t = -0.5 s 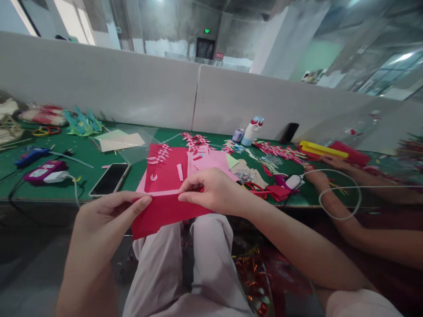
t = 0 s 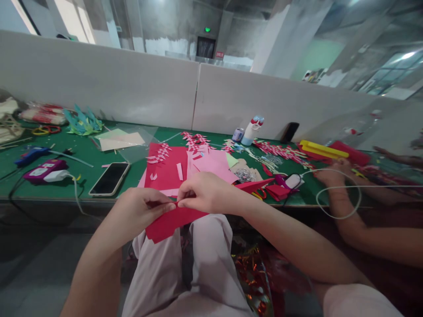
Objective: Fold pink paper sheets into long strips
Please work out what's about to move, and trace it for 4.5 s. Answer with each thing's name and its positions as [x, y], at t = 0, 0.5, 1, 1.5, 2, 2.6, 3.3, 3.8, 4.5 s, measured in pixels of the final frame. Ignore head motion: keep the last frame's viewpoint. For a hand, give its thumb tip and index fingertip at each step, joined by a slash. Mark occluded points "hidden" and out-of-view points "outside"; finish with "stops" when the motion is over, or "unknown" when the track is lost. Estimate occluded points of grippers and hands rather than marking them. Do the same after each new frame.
long red paper sheet: [188, 213] [187, 209] [188, 210] [187, 213] [185, 207] [184, 184] [171, 168] [164, 212] [166, 216]
left hand: [174, 207]/[173, 211] [170, 205]/[169, 210] [162, 210]/[158, 216] [160, 212]/[167, 212] [167, 210]/[171, 214] [173, 190]/[168, 191] [167, 166]/[155, 171] [180, 180]/[180, 179] [170, 193]/[167, 199]
right hand: [182, 203]/[182, 206] [185, 205]/[186, 204] [190, 203]/[191, 203] [190, 204]/[188, 207] [185, 205]/[184, 206] [185, 178]/[183, 172] [198, 182]/[190, 180] [198, 176]/[201, 182] [215, 167]/[214, 172]

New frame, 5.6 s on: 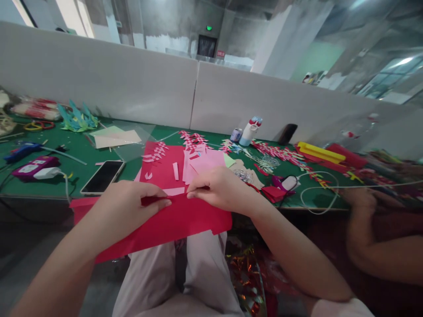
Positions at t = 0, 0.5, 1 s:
right hand: [189, 194]/[188, 197] [188, 199]/[187, 199] [182, 199]/[180, 202]

